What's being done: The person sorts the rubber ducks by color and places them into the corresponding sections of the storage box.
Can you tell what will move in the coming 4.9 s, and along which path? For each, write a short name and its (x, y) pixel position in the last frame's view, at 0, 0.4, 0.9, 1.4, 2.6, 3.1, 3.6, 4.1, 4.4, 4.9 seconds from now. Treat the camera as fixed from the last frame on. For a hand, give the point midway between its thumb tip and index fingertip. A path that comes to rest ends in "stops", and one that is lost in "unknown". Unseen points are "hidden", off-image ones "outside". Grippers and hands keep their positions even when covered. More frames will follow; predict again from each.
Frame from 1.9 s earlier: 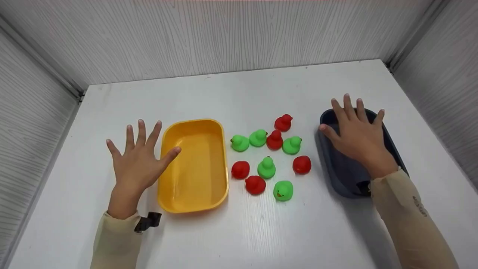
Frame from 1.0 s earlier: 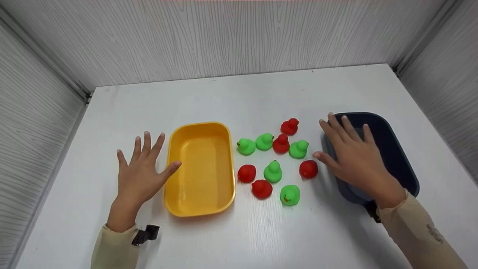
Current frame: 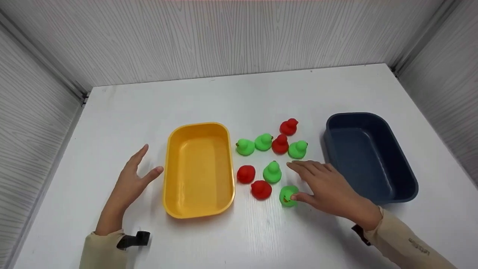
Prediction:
green rubber duck: (288, 196) (288, 196) (288, 196) (287, 197) (262, 181) (236, 181) (215, 185) (204, 191) (200, 197) (197, 199)
left hand: (153, 153) (158, 157) (164, 162) (167, 166) (168, 167) stops
right hand: (287, 178) (283, 190) (285, 195) (285, 194) (261, 178) (235, 177) (213, 182) (202, 188) (198, 193) (195, 197)

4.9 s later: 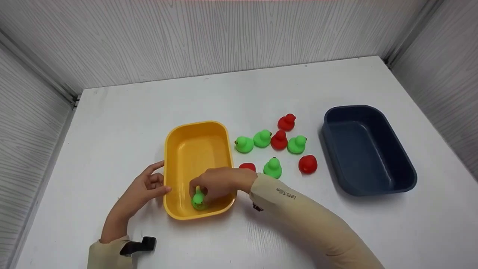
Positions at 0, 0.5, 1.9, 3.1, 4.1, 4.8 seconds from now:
right hand: (196, 198) (194, 198) (230, 146) (267, 152) (269, 161) (272, 157)

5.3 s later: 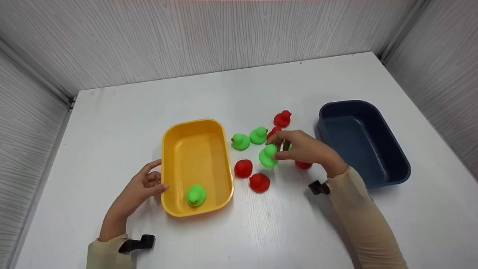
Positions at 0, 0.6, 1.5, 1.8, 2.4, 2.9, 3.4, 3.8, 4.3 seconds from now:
green rubber duck: (269, 156) (259, 156) (221, 167) (215, 172) (209, 181) (212, 182) stops
right hand: (267, 149) (256, 148) (218, 161) (212, 165) (205, 175) (206, 175) (206, 175) (206, 173) (207, 161)

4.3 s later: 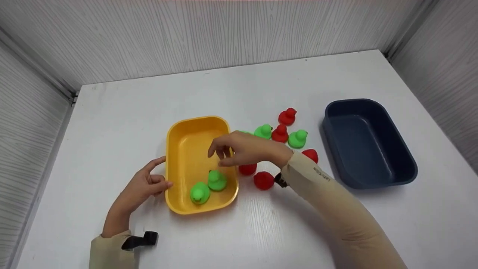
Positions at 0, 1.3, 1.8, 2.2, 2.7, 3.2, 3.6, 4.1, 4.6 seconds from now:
green rubber duck: (297, 139) (297, 139) (297, 139) (297, 139) (297, 139) (297, 139) (297, 139) (296, 134) (289, 133)
right hand: (212, 158) (284, 119) (297, 121) (302, 127) (301, 131) (300, 132) (299, 134) (299, 130) (291, 129)

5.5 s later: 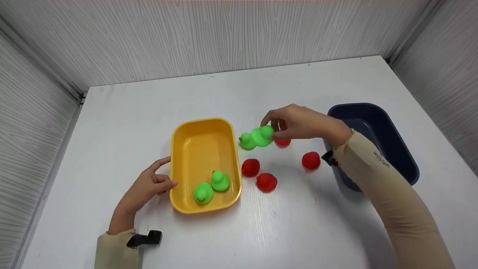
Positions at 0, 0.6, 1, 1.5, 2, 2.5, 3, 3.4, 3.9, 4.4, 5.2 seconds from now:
green rubber duck: (262, 135) (237, 144) (224, 147) (211, 156) (205, 167) stops
right hand: (263, 131) (238, 138) (225, 143) (212, 151) (206, 161) (205, 160) (206, 157) (217, 141) (233, 128) (253, 124) (264, 127)

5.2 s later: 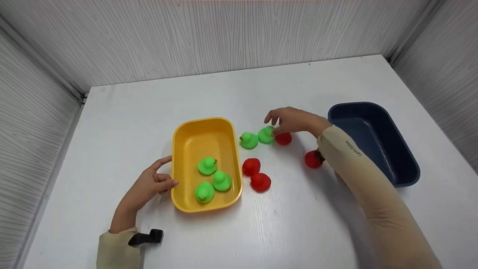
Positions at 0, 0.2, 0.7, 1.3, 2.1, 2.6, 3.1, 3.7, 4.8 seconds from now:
green rubber duck: (267, 135) (267, 135) (266, 135) (265, 130) (259, 117) (252, 113) (236, 120) (206, 147) (190, 175)
right hand: (265, 127) (266, 129) (265, 130) (266, 124) (260, 111) (255, 105) (239, 113) (208, 140) (191, 169)

